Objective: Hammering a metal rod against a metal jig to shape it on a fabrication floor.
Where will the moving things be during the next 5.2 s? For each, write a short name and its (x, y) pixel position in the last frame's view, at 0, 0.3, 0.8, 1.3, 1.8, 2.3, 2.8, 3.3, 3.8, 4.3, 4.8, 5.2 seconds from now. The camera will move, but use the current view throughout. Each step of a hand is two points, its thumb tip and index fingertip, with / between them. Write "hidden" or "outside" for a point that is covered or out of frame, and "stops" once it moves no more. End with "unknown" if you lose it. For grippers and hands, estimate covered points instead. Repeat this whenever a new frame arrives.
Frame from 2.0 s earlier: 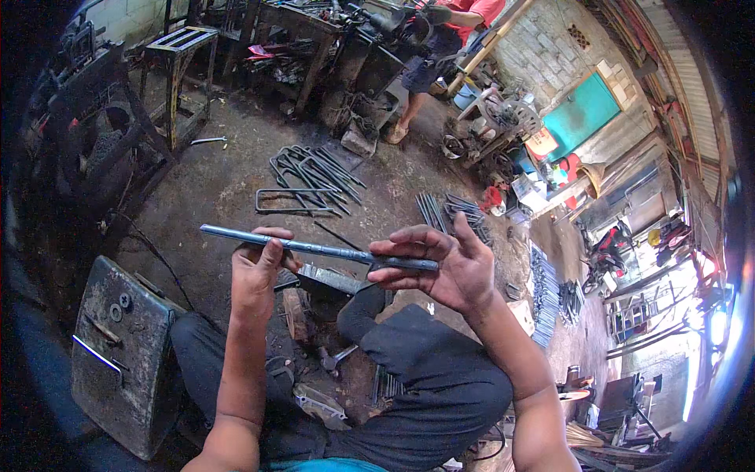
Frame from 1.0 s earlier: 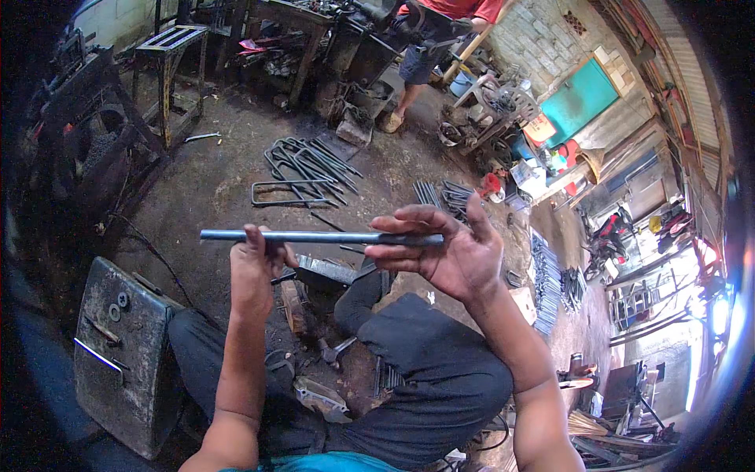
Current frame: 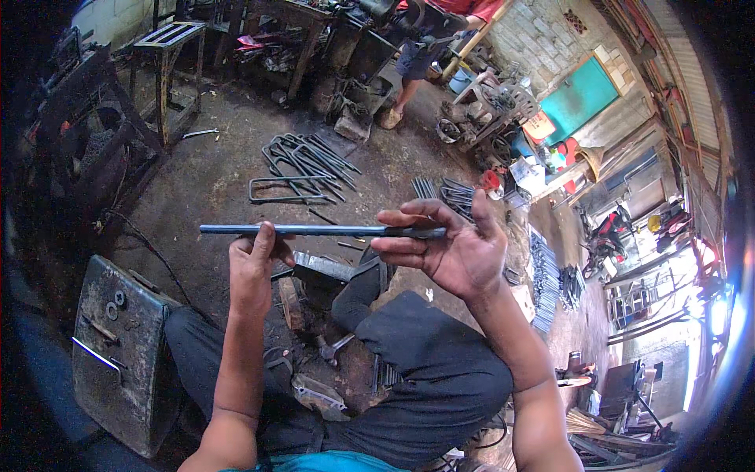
left hand: (267, 223)/(286, 240) (265, 232)/(282, 210) (266, 231)/(277, 238) (264, 237)/(290, 223) (265, 236)/(296, 226) (260, 233)/(295, 231) (262, 233)/(296, 232) (265, 233)/(291, 218) (261, 239)/(284, 237) (278, 247)/(291, 229) (259, 236)/(275, 250) (272, 251)/(289, 223)

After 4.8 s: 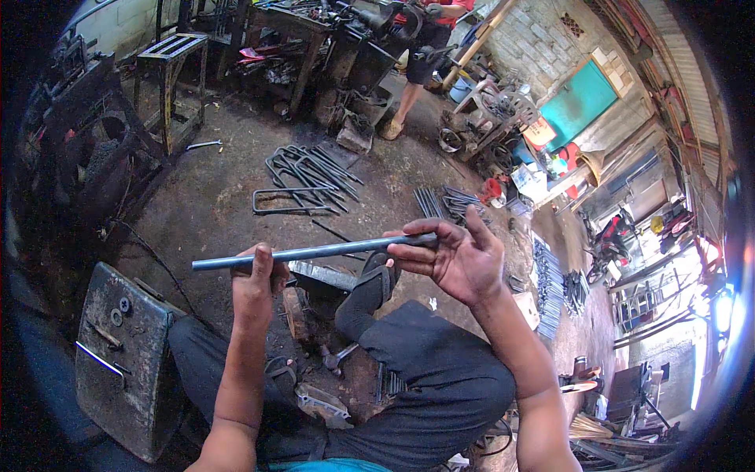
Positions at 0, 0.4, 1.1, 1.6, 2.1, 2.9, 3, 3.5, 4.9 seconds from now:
straight steel rod: (315, 251) (316, 249) (294, 262) (387, 298) (381, 305) (392, 289) (393, 290) (401, 290) (409, 292)
left hand: (261, 246)/(277, 260) (273, 260)/(290, 234) (270, 259)/(296, 253) (377, 312)/(376, 332) (382, 316)/(375, 316) (366, 313)/(375, 312) (368, 318)/(374, 319) (371, 326)/(381, 316) (389, 338)/(372, 319)
right hand: (474, 203)/(408, 228) (476, 202)/(411, 226) (448, 212)/(403, 235) (489, 202)/(401, 221) (487, 203)/(406, 227) (445, 250)/(427, 246) (451, 246)/(437, 238) (452, 260)/(442, 213) (467, 243)/(459, 191)

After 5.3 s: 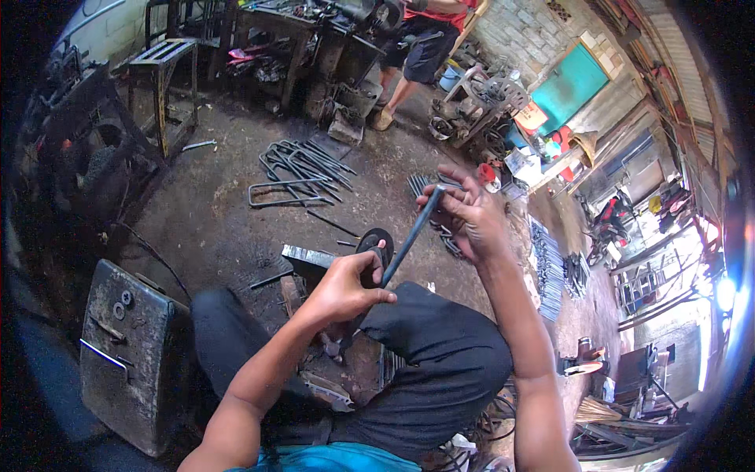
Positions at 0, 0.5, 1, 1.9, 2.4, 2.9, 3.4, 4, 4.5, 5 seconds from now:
straight steel rod: (401, 254) (404, 319) (340, 303) (333, 314) (330, 308) (331, 302) (334, 305) (333, 303) (350, 281) (322, 300)
metal-handled ball-peen hammer: (337, 347) (337, 347) (337, 347) (337, 347) (337, 347) (337, 347) (327, 360) (336, 355) (364, 357) (342, 356)
left hand: (393, 297)/(373, 281) (389, 333)/(391, 326) (342, 302)/(339, 317) (335, 310)/(330, 329) (333, 304)/(328, 325) (334, 300)/(332, 320) (336, 302)/(334, 321) (339, 298)/(335, 316) (352, 287)/(349, 302) (335, 299)/(330, 310)
right hand: (450, 197)/(446, 172) (454, 296)/(453, 293) (380, 336)/(376, 339) (355, 340)/(357, 329) (355, 324)/(353, 319) (359, 324)/(351, 321) (356, 353)/(356, 350) (345, 364)/(346, 363) (357, 370)/(358, 376) (349, 376)/(353, 376)

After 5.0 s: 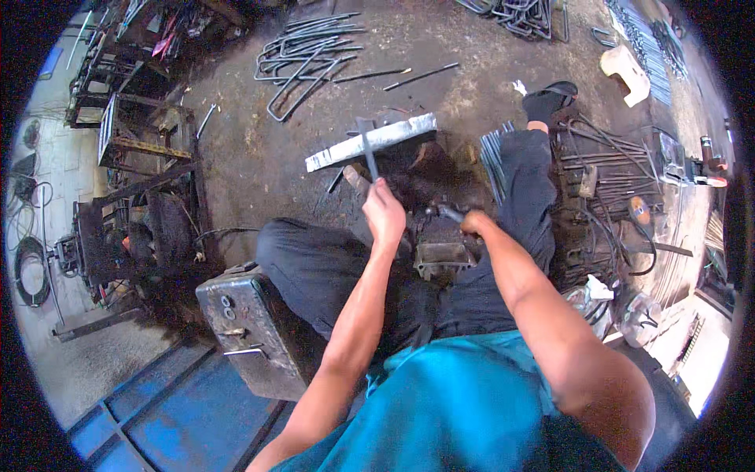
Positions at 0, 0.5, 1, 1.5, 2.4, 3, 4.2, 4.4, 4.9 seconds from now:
straight steel rod: (377, 183) (393, 184) (394, 182) (396, 183) (388, 187) (392, 187) (400, 189) stops
metal-handled ball-peen hammer: (451, 214) (451, 188) (413, 172) (366, 162) (405, 169) (404, 173) (393, 178) (374, 182) (398, 176)
left hand: (390, 176)/(395, 186) (394, 177)/(401, 198) (394, 174)/(402, 193) (395, 174)/(400, 194) (383, 175)/(401, 196) (383, 174)/(402, 193) (389, 172)/(409, 195) (394, 171)/(412, 185) (396, 175)/(415, 191)
right hand: (468, 230)/(474, 228) (454, 212)/(464, 215) (428, 197)/(443, 198) (393, 175)/(407, 176) (424, 171)/(422, 177) (428, 153)/(421, 173) (416, 149)/(424, 170) (400, 157)/(409, 172) (431, 133)/(426, 166)

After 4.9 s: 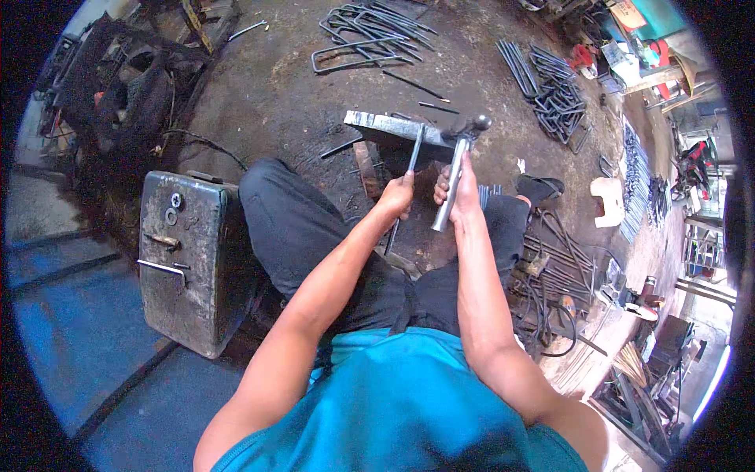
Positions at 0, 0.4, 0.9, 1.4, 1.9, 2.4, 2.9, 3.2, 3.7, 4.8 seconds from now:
metal-handled ball-peen hammer: (457, 163) (461, 169) (444, 158) (445, 156) (457, 163) (452, 159) (452, 153) (463, 145) (462, 160) hidden
left hand: (411, 170)/(416, 192) (420, 173)/(421, 200) (414, 173)/(418, 197) (413, 175)/(418, 203) (413, 173)/(415, 202) stops
right hand: (468, 153)/(449, 175) (475, 158)/(452, 174) (448, 150)/(436, 176) (444, 148)/(433, 174) (458, 154)/(449, 181) (452, 149)/(443, 175) (450, 147)/(443, 172) (468, 135)/(455, 163) (467, 147)/(457, 174) unknown

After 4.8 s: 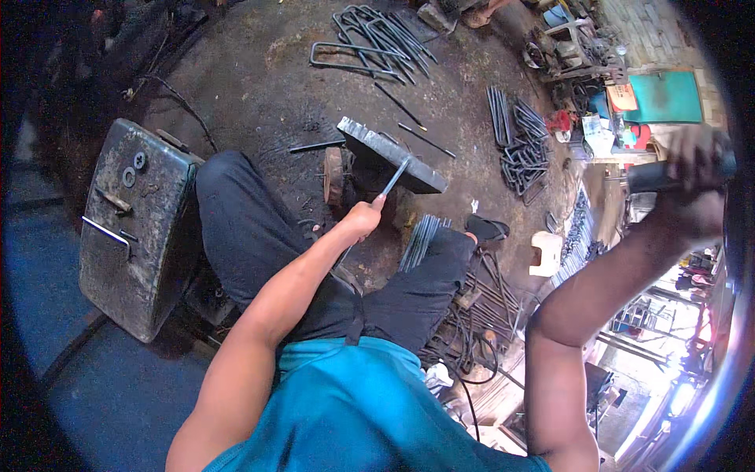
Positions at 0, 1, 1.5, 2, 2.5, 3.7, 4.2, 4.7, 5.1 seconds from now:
metal-handled ball-peen hammer: (690, 172) (587, 118) (428, 177) (547, 142) (645, 175) (506, 156) (499, 122) (663, 171) (453, 185)

